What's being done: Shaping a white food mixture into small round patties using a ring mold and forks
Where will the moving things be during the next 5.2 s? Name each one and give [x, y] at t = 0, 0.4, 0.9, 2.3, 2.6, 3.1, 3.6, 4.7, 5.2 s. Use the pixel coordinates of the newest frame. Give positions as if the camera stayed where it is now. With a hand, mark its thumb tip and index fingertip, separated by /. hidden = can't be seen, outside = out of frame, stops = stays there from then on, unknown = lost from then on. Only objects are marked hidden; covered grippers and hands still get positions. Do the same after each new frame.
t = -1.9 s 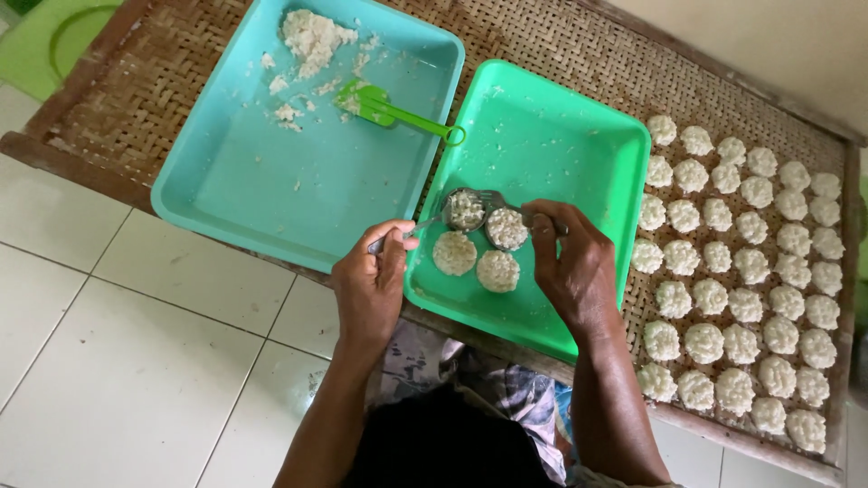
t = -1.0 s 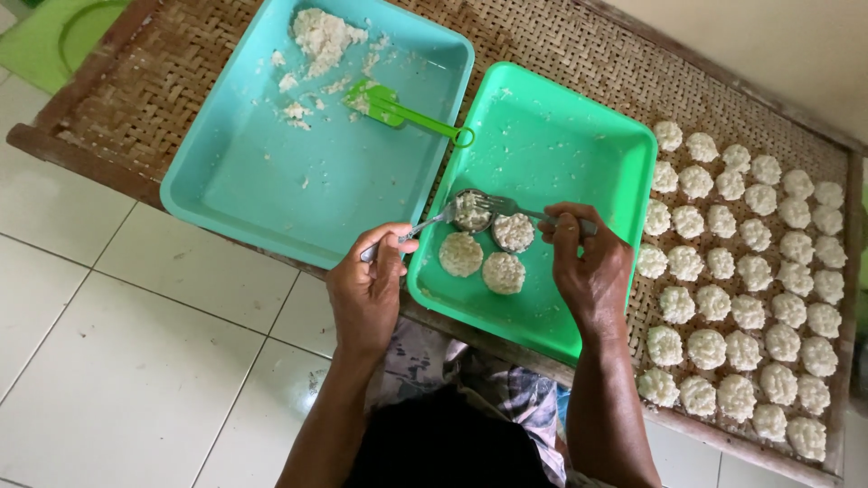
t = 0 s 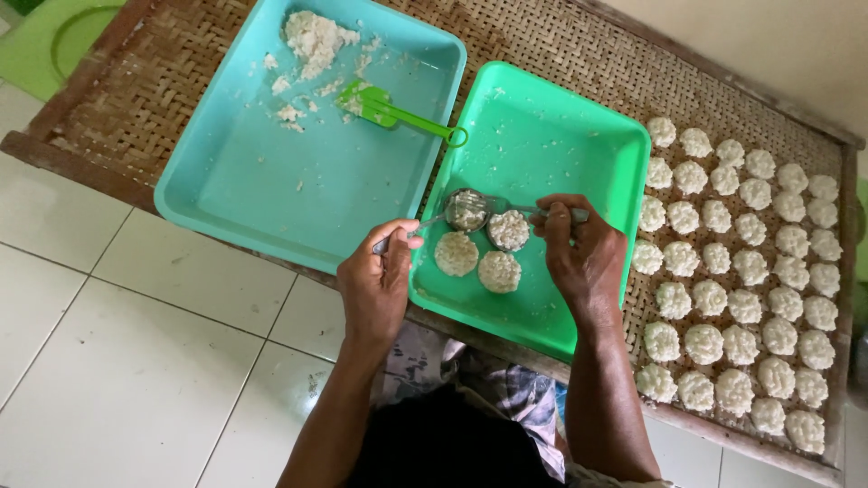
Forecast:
metal fork: [426, 225] [433, 231] [423, 230] [311, 171] [314, 179] [331, 167] [298, 145] [212, 121] [209, 118]
metal fork: [522, 209] [534, 219] [532, 222] [248, 149] [242, 153] [287, 146] [264, 157] [189, 156] [186, 153]
green plastic scoop: [397, 114] [397, 114] [397, 114] [397, 114] [397, 114] [397, 114] [397, 114] [354, 97] [325, 117]
left hand: [399, 234]/[417, 224] [411, 234]/[428, 225] [398, 238]/[414, 228] [273, 182]/[303, 163] [281, 192]/[296, 169] [310, 212]/[293, 174] [288, 177]/[299, 205] [214, 167]/[239, 184] [207, 168]/[240, 182]
right hand: [559, 208]/[536, 208] [572, 219]/[549, 218] [560, 228]/[539, 223] [275, 207]/[263, 207] [263, 210]/[256, 214] [326, 189]/[311, 193] [298, 225]/[276, 218] [377, 105]/[356, 88] [337, 132]/[327, 116]

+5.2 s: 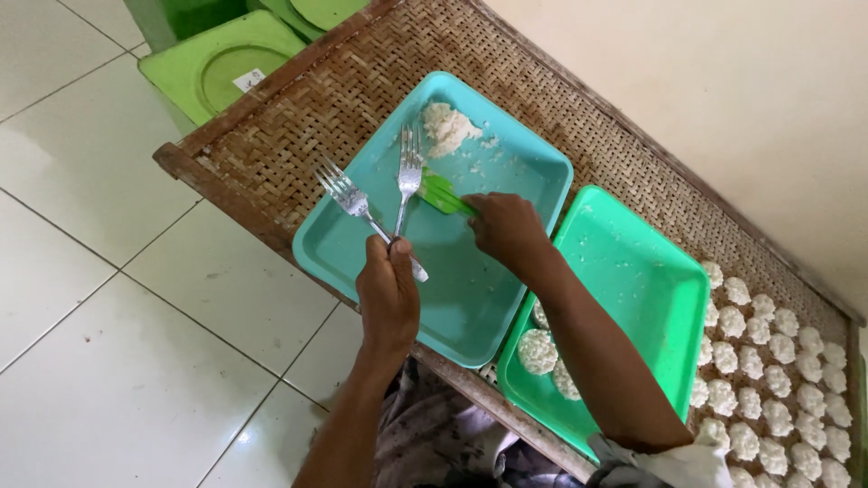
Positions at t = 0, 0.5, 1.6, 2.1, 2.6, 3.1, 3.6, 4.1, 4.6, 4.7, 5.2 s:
metal fork: [404, 201] [392, 196] [570, 335] [562, 342] [564, 346] [554, 334] [505, 298] [606, 345] [576, 344] [577, 348] [568, 348]
metal fork: [373, 224] [366, 226] [549, 313] [551, 311] [557, 315] [536, 306] [465, 313] [554, 330] [702, 352] [694, 353] [678, 380]
green plastic scoop: [454, 202] [422, 197] [615, 337] [617, 337] [616, 337] [620, 332] [511, 292] [471, 282] stops
left hand: [392, 244]/[404, 257] [389, 240]/[396, 256] [546, 354]/[534, 361] [542, 359]/[527, 354] [544, 363]/[530, 363] [535, 357]/[521, 356] [487, 348]/[485, 345] [585, 384]/[578, 371] [549, 361]/[558, 343] [554, 359]/[561, 347] [544, 364]/[551, 351]
right hand: [474, 224]/[465, 206] [438, 223]/[432, 196] [647, 371]/[639, 348] [652, 374]/[647, 351] [652, 378]/[647, 352] [657, 377]/[654, 348] [533, 333]/[549, 289] [559, 410]/[551, 387] [753, 413]/[735, 399] [753, 411]/[738, 396] [714, 396]/[705, 390]

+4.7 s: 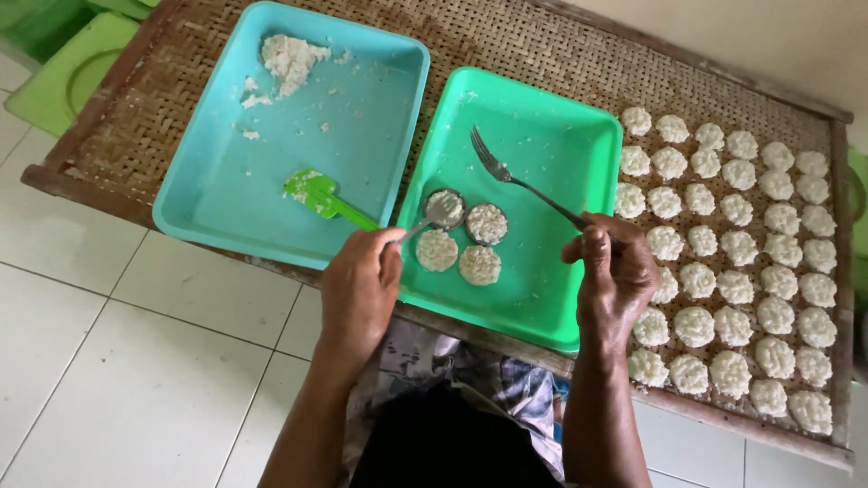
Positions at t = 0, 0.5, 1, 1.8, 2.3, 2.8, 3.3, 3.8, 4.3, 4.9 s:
metal fork: [416, 228] [416, 232] [409, 227] [417, 228] [415, 240] [409, 238] [396, 233] [396, 234] [396, 237] [414, 243]
metal fork: [533, 191] [525, 224] [494, 218] [491, 207] [498, 218] [490, 216] [493, 211] [483, 216] [488, 220] [490, 215]
left hand: [394, 246]/[402, 232] [395, 255]/[401, 241] [390, 247]/[395, 237] [397, 249]/[400, 240] [398, 259]/[403, 249] [389, 258]/[392, 248] [379, 254]/[383, 241] [378, 256]/[383, 242] [379, 260]/[384, 246] [399, 259]/[403, 249]
right hand: [598, 226]/[589, 217] [558, 225]/[554, 223] [523, 215]/[513, 212] [524, 213]/[512, 207] [538, 223]/[522, 217] [522, 223]/[508, 217] [524, 218]/[510, 213] [512, 214]/[496, 209] [529, 219]/[504, 215] [524, 208]/[502, 206]

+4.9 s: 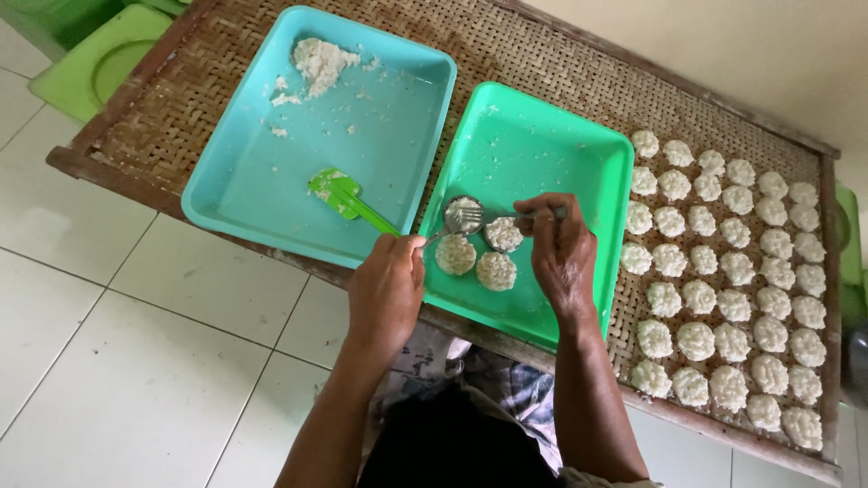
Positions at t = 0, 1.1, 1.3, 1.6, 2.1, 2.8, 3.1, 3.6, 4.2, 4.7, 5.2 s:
metal fork: [431, 240] [464, 194] [452, 181] [410, 151] [407, 164] stops
metal fork: [510, 216] [434, 215] [414, 196] [378, 170] [377, 182] stops
metal ring mold: [464, 216] [464, 216] [464, 216] [464, 216] [457, 209] [458, 204] [481, 166] [470, 175] stops
metal ring mold: [503, 235] [503, 235] [503, 235] [503, 235] [503, 235] [503, 235] [503, 235] [503, 235] [496, 224] [496, 226] [514, 177]
left hand: [417, 254]/[420, 245] [425, 221]/[428, 247] [427, 204]/[434, 225] [389, 177]/[393, 176] [387, 188]/[392, 182] stops
right hand: [544, 210]/[522, 207] [452, 262]/[435, 257] [447, 255]/[424, 251] [497, 193]/[473, 172] [483, 221]/[448, 193] [473, 228]/[445, 188] [488, 188]/[469, 144] [480, 191]/[462, 152] [489, 241]/[484, 195] [482, 240]/[488, 197] [499, 188]/[514, 155]

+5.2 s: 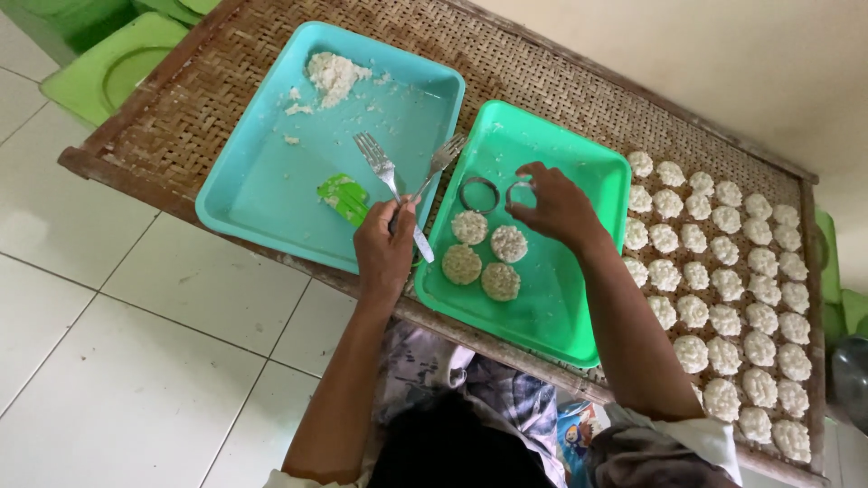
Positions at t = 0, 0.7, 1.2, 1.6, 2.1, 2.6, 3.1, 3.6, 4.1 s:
metal fork: [427, 180] [429, 182] [398, 162] [253, 127] [248, 124] [253, 122] [252, 120] [254, 121] [246, 121]
metal fork: [396, 197] [397, 197] [366, 181] [232, 158] [224, 153] stops
green plastic scoop: [353, 206] [353, 206] [353, 206] [351, 208] [368, 92] [364, 59] [368, 61] [358, 88] [346, 103]
left hand: [406, 203]/[411, 201] [408, 205]/[412, 201] [383, 194]/[387, 189] [245, 162]/[252, 159] [240, 162]/[247, 153] [238, 159]/[253, 154] [239, 158]/[250, 150] [243, 160]/[254, 155] [236, 159]/[247, 153]
right hand: [509, 207]/[524, 176] [513, 205]/[520, 190] [402, 237]/[407, 219] [364, 239]/[348, 206] [392, 111]/[377, 95] [376, 75]/[366, 62] [377, 74]/[368, 59] [367, 92]/[372, 93] [348, 95]/[344, 94]

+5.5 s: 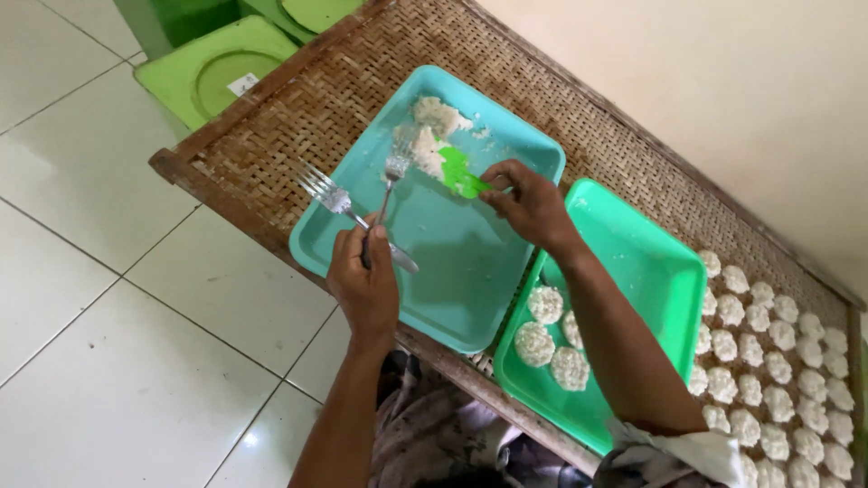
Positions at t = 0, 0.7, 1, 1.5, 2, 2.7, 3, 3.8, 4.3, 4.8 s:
green plastic scoop: [469, 180] [657, 315] [640, 306] [646, 304] [668, 305] [673, 309] [647, 314] [485, 117] [472, 135] [466, 153]
left hand: [377, 228]/[379, 215] [386, 240]/[390, 225] [385, 237]/[386, 223] [386, 238]/[386, 223] [390, 239]/[392, 226] [388, 236]/[391, 222] [385, 236]/[382, 221] [373, 231]/[377, 219] stops
right hand: [488, 198]/[487, 181] [685, 329]/[678, 313] [673, 313]/[665, 293] [686, 309]/[692, 307] [699, 320]/[702, 307] [696, 332]/[706, 321] [681, 336]/[680, 318] [511, 136]/[508, 124] [501, 148]/[493, 137] [487, 170]/[486, 161]

